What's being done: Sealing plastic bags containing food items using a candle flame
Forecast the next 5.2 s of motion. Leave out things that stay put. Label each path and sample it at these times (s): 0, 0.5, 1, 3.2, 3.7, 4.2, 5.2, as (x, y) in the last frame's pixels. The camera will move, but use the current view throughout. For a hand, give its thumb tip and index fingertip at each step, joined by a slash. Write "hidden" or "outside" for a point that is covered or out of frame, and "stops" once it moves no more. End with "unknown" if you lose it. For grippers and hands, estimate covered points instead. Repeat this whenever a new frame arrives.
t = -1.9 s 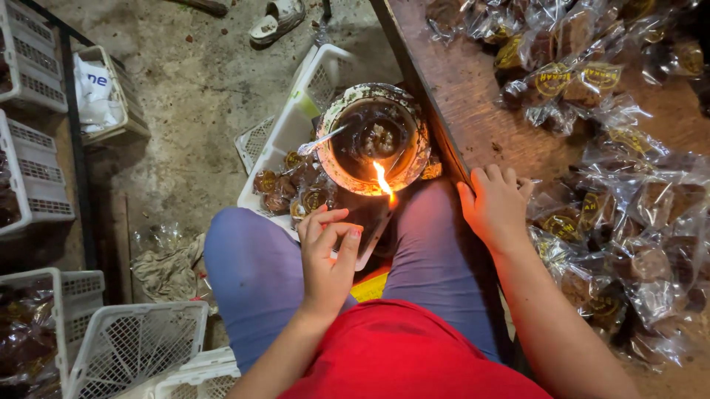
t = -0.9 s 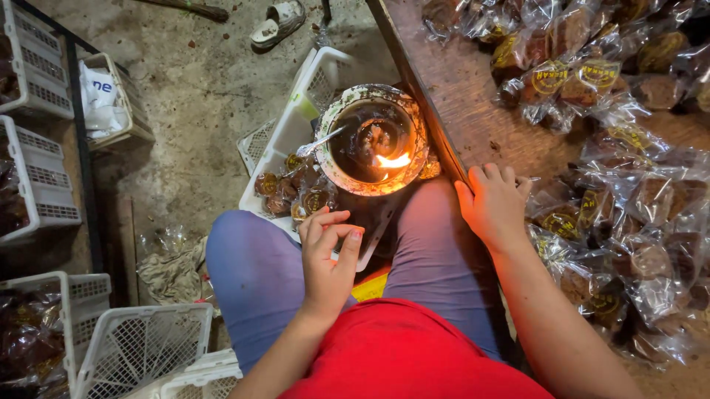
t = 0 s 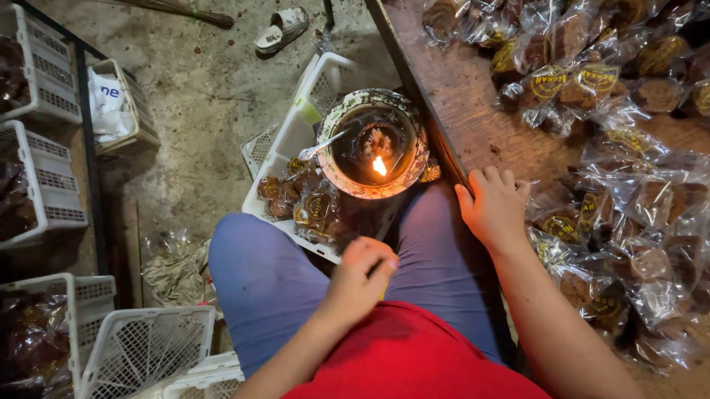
left hand: (395, 265)/(396, 263) (403, 286)/(386, 288) (395, 282)/(395, 279) (485, 288)/(516, 278) (502, 275)/(526, 268) (492, 292)/(509, 275) (459, 238)/(458, 207)
right hand: (457, 184)/(473, 192) (461, 187)/(476, 178) outside/(693, 300) unknown

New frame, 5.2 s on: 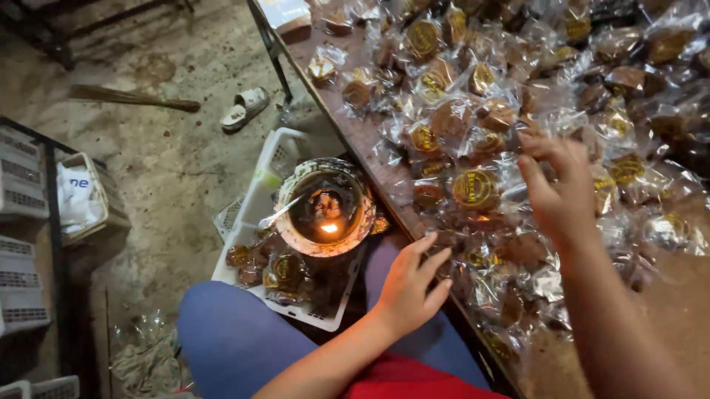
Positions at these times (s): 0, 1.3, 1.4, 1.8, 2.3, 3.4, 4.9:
bagged brown cake with yellow label: hidden (386, 290) (382, 281) (387, 236) (392, 233) hidden hidden
bagged brown cake with yellow label: hidden hidden hidden hidden hidden (429, 228) (386, 247)
left hand: (448, 282)/(447, 251) (388, 269)/(385, 273) (378, 256)/(380, 255) (385, 229)/(367, 209) (374, 244)/(385, 234) (402, 259)/(383, 220) (386, 267)/(408, 261)
right hand: (522, 161)/(522, 154) (400, 270)/(397, 255) (392, 271)/(391, 260) (391, 224)/(393, 224) (394, 210)/(399, 222) (438, 205)/(438, 210) (399, 236)/(405, 237)

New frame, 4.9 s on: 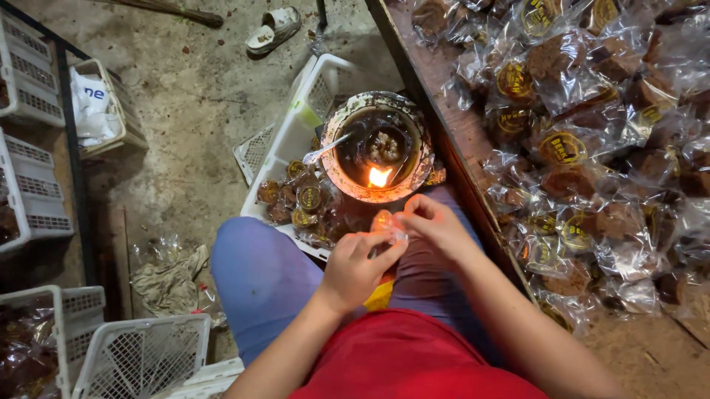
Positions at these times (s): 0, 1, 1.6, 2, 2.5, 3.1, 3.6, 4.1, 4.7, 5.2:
bagged brown cake with yellow label: hidden (430, 233) (393, 233) (409, 265) (395, 233) (391, 217) (386, 219) (396, 223) (327, 220) hidden
bagged brown cake with yellow label: (567, 183) (567, 183) (567, 183) (567, 183) (567, 183) (567, 183) (567, 183) (567, 183) (572, 177) (418, 259)
left hand: (387, 249)/(410, 242) (421, 250)/(424, 227) (405, 242)/(390, 214) (429, 284)/(425, 245) (390, 227)/(385, 233) (394, 232)/(381, 205) (380, 227)/(375, 204) (390, 246)/(411, 245) (352, 255)/(345, 229) (419, 239)/(412, 238)
right hand: (399, 219)/(406, 219) (428, 249)/(434, 217) (430, 263)/(426, 231) (444, 217)/(451, 201) (380, 249)/(389, 221) (401, 204)/(399, 203) (392, 206)/(395, 204) (405, 212)/(416, 207) (503, 181)/(507, 173) (424, 228)/(443, 219)

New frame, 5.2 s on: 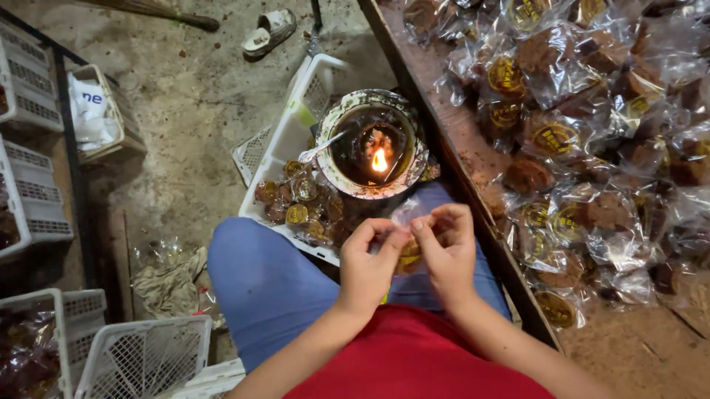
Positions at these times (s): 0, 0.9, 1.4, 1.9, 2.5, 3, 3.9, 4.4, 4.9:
bagged brown cake with yellow label: (408, 249) (380, 206) (342, 234) hidden hidden hidden hidden hidden hidden
bagged brown cake with yellow label: (528, 176) (528, 176) (528, 176) (529, 182) (399, 269) (379, 218) (324, 206) hidden hidden
left hand: (412, 233)/(406, 233) (388, 225)/(367, 201) (337, 228)/(322, 231) (295, 229)/(292, 235) (396, 251)/(383, 258) (345, 216)/(340, 205) (329, 218)/(310, 196) (279, 194)/(280, 215) (284, 183)/(309, 192)
right hand: (417, 223)/(436, 214) (386, 197)/(394, 193) (420, 217)/(415, 228) (524, 210)/(516, 192) (401, 237)/(412, 224) (375, 201)/(382, 213) (396, 240)/(390, 252) (358, 297)/(362, 279) (359, 291)/(366, 276)

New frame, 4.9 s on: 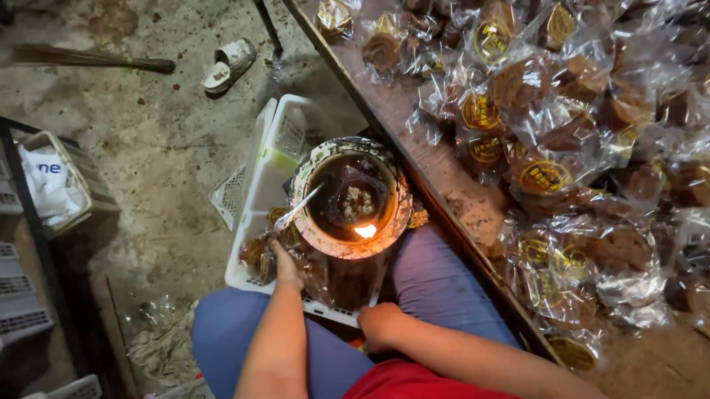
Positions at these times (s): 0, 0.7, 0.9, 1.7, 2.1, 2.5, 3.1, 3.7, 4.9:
white plastic basket with green tape: (288, 218) (288, 218) (288, 218) (295, 202) (289, 205) (291, 219) (278, 260) stops
bagged brown cake with yellow label: (543, 176) (543, 176) (543, 176) (543, 176) (543, 176) (519, 161) (371, 281) (381, 260) hidden
bagged brown cake with yellow label: (519, 86) (519, 86) (519, 86) (519, 86) (519, 86) (519, 86) (519, 86) (519, 86) (571, 146)
left hand: (272, 242)/(300, 243) (324, 235)/(321, 247) (337, 245)/(325, 252) (301, 260)/(298, 263) (306, 279)/(301, 280) (323, 308)/(317, 306) (374, 292)/(366, 268) (348, 299)/(351, 314) (296, 331)/(267, 296)
right hand: (369, 350)/(374, 329) (373, 346)/(375, 325) (372, 344)/(372, 322) (362, 321)/(364, 303) (368, 331)/(370, 314) (483, 204)/(507, 173) (384, 313)/(377, 283) (372, 250)/(381, 258) (516, 149)/(516, 154)

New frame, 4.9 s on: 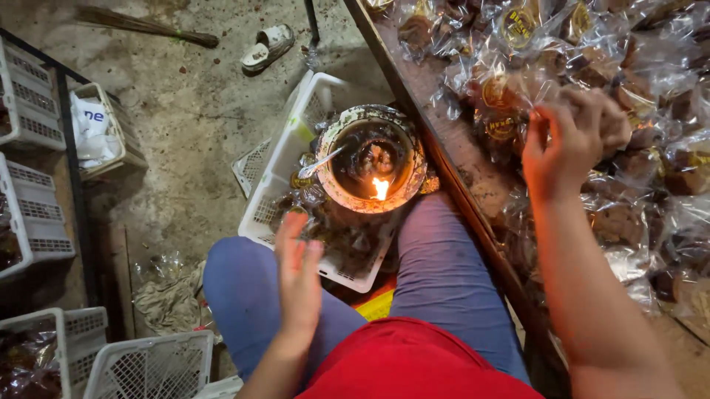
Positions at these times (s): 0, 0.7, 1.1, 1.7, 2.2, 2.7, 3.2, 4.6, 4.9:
bagged brown cake with yellow label: (588, 111) (388, 261) (374, 259) (383, 234) (385, 244) hidden hidden hidden hidden
bagged brown cake with yellow label: hidden (579, 110) (579, 110) (579, 110) (579, 110) (590, 105) (411, 252) (387, 228) (370, 231)
left hand: (316, 248)/(293, 216) (428, 269)/(422, 252) (360, 222)/(358, 227) (386, 247)/(382, 226) (384, 265)/(391, 265) (339, 273)/(319, 241) (363, 228)/(409, 256) (391, 235)/(378, 216) (373, 227)/(352, 228)
right hand: (538, 111)/(537, 113) (418, 205)/(426, 211) (373, 256)/(377, 238) (395, 214)/(394, 219) (425, 194)/(424, 195) (579, 119)/(602, 90) (444, 257)/(421, 256) (396, 215)/(395, 216) (381, 240)/(382, 250)

